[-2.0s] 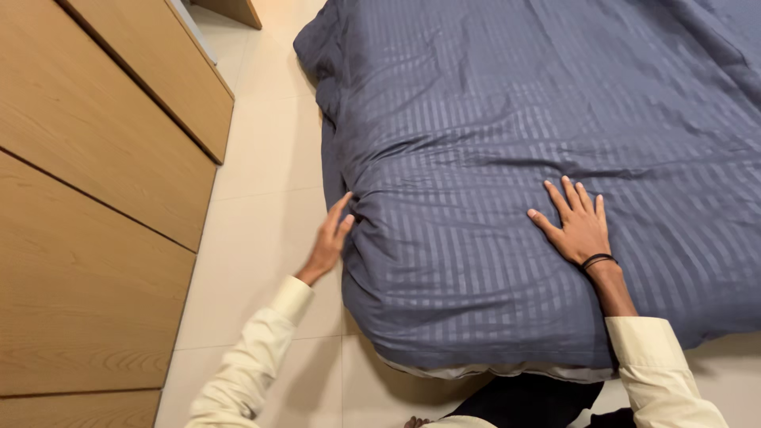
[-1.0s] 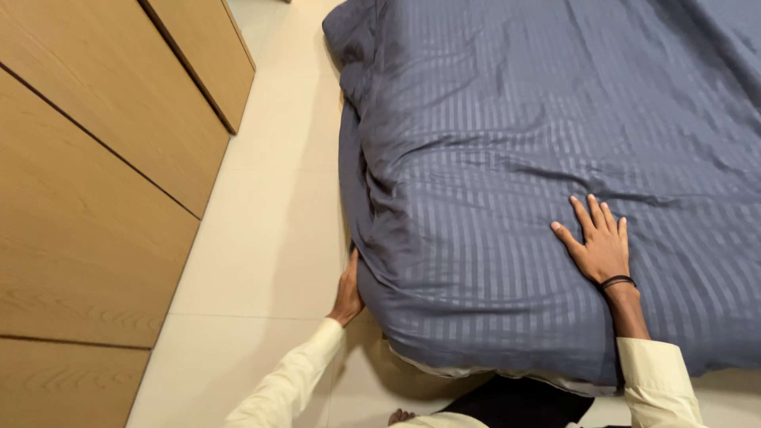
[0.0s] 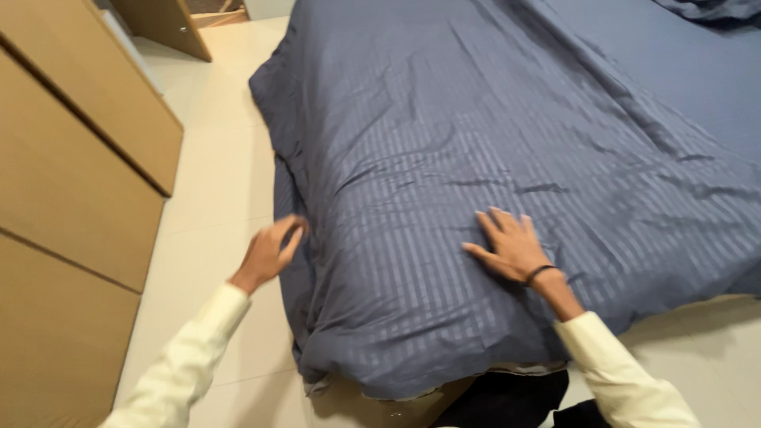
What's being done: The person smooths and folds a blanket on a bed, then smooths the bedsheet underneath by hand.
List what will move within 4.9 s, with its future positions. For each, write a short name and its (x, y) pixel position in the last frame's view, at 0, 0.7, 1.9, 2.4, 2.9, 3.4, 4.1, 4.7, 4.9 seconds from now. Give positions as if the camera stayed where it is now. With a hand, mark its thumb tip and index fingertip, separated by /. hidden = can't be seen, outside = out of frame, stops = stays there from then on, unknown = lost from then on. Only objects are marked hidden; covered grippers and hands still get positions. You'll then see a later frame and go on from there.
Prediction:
blue-grey striped blanket: (476, 155) (457, 97) (464, 122) (430, 138) (444, 128) (456, 134) (438, 128) (407, 125) (407, 116)
left hand: (302, 239)/(303, 230) (375, 152)/(377, 125) (394, 165)/(397, 135) (408, 174)/(412, 141) (419, 179)/(425, 145) (417, 199)/(406, 176) (412, 194)/(438, 169) (378, 177)/(397, 159) (353, 139)/(370, 124)
right hand: (469, 247)/(484, 213) (423, 202)/(430, 170) (441, 225)/(444, 193) (452, 234)/(459, 206) (476, 251)/(506, 239) (493, 275)/(527, 259) (503, 294)/(550, 310) (385, 220)/(420, 214) (377, 230)/(411, 233)

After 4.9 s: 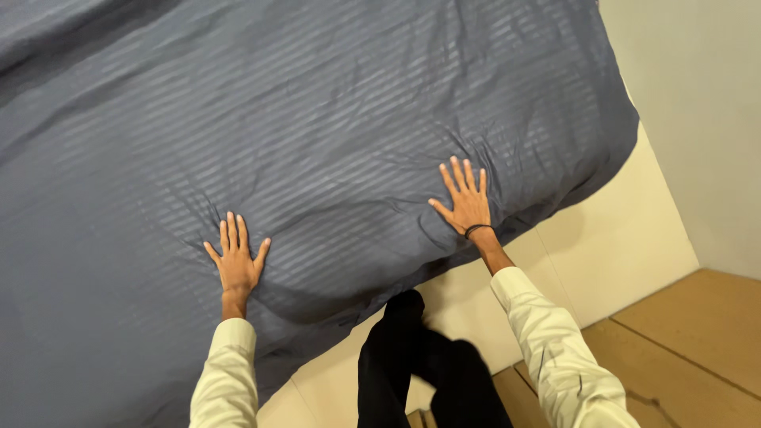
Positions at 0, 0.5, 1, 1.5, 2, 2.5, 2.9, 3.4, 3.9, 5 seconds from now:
blue-grey striped blanket: (250, 155) (185, 193) (158, 220) (168, 169) (146, 142) (92, 150) (72, 156) (91, 150) (56, 148) (66, 124)
left hand: (270, 238)/(239, 213) (250, 245)/(227, 206) (231, 241)/(210, 200) (244, 160)/(222, 121) (259, 214)/(255, 169) (40, 172)/(9, 137) outside outside (3, 175)/outside outside
right hand: (427, 202)/(439, 163) (302, 225)/(311, 188) (287, 219)/(299, 183) (297, 144)/(319, 103) (276, 131)/(305, 92) (83, 154)/(75, 106) (74, 158)/(70, 111) (79, 151)/(75, 105) (69, 152)/(61, 110) outside

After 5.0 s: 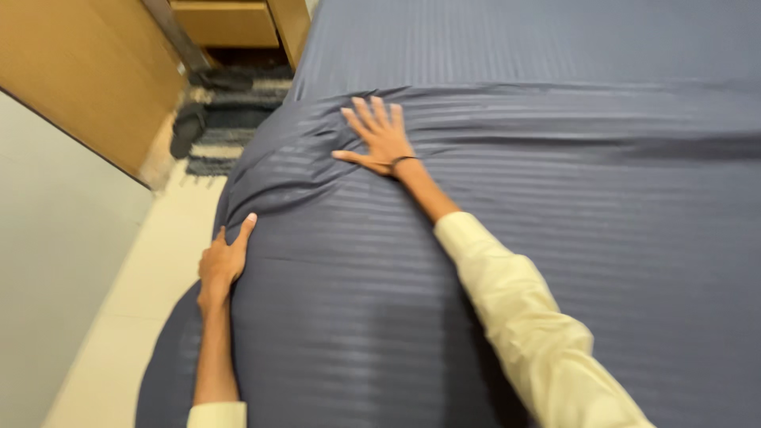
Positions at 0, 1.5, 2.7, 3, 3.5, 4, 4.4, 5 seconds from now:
blue-grey striped blanket: (523, 262) (621, 271) (702, 307) (698, 332) (688, 337) (727, 343) (745, 341) (749, 309)
left hand: (254, 220)/(219, 228) (519, 189)/(508, 127) outside (674, 340)/(633, 298) (596, 364)/(550, 327) (588, 363)/(549, 326) (605, 384)/(567, 341) (600, 371)/(567, 324)
right hand: (338, 156)/(348, 108) outside outside outside outside outside outside outside

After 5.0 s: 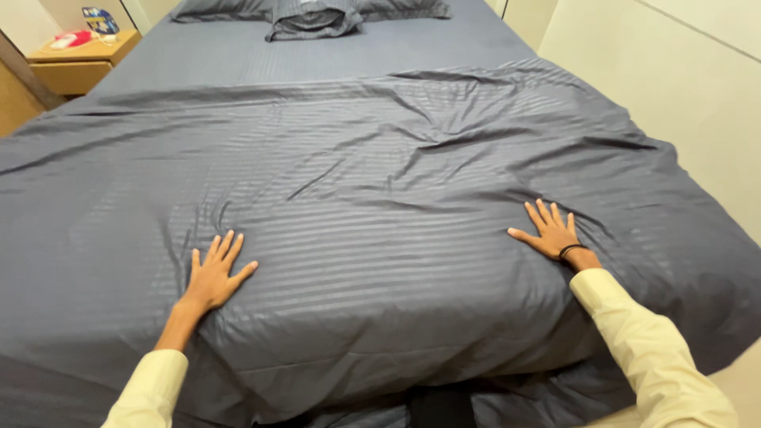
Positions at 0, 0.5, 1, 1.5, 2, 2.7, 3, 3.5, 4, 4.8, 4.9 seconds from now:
blue-grey striped blanket: (369, 226) (378, 198) (386, 207) (326, 220) (260, 210) (233, 213) (241, 223) (281, 228) (326, 217) (371, 215) (368, 215)
left hand: (250, 266)/(234, 236) (206, 198)/(182, 174) unknown
right hand: (513, 234)/(528, 203) (550, 173)/(569, 148) (580, 154)/(607, 137) (368, 196)/(390, 170) (254, 262)/(258, 221) (232, 261)/(240, 215) (227, 251)/(238, 210) (226, 254)/(227, 218) (311, 238)/(305, 207) (444, 221)/(445, 192) (470, 218)/(473, 191)

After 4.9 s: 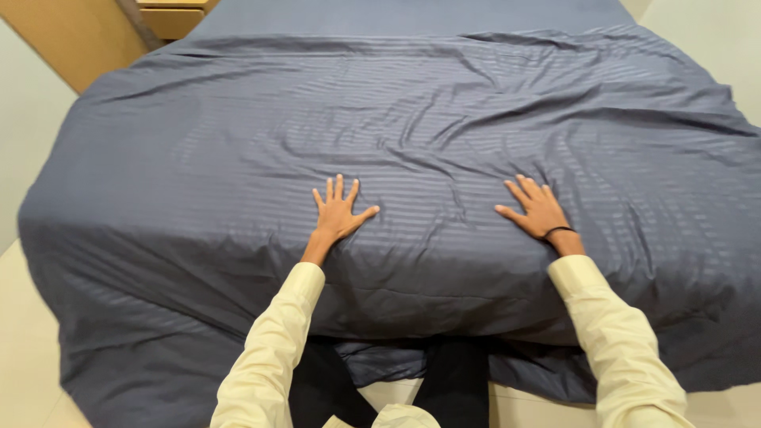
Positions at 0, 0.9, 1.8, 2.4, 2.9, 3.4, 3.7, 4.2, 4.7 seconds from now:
blue-grey striped blanket: (392, 196) (420, 190) (415, 177) (459, 190) (472, 192) (437, 187) (415, 195) (398, 196) (421, 188)
left hand: (375, 209)/(351, 179) (387, 203)/(375, 175) (385, 209)/(374, 181) (398, 215)/(386, 187) (547, 289)/(541, 233) (547, 273)/(542, 232) (541, 277)/(535, 241) (534, 279)/(529, 246) (528, 259)/(526, 232)
right hand: (502, 211)/(511, 181) (584, 209)/(605, 184) (613, 227)/(626, 200) (704, 246)/(749, 224) outside outside outside (701, 286)/outside (527, 240)/(520, 212)

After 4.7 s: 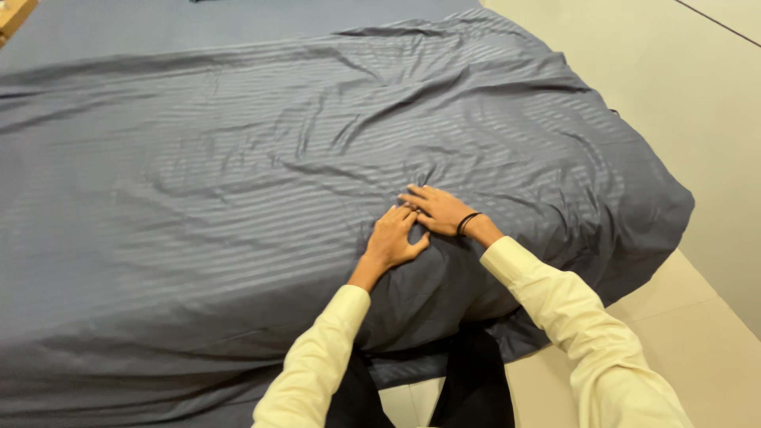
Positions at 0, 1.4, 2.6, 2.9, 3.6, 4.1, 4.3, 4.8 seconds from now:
blue-grey striped blanket: (309, 190) (352, 145) (319, 184) (333, 198) (373, 192) (379, 212) (365, 224) (365, 227)
left hand: (426, 235)/(418, 210) (396, 138)/(378, 109) (355, 141)/(332, 120) (346, 154)/(319, 137) (371, 178)/(355, 163) (360, 267)/(337, 260) (349, 359)/(333, 395) (357, 327)/(355, 326)
right hand: (421, 218)/(409, 193) (497, 102)/(503, 77) (436, 89)/(440, 71) (425, 105)/(429, 86) (418, 126)/(424, 100) (412, 119)/(418, 92) stops

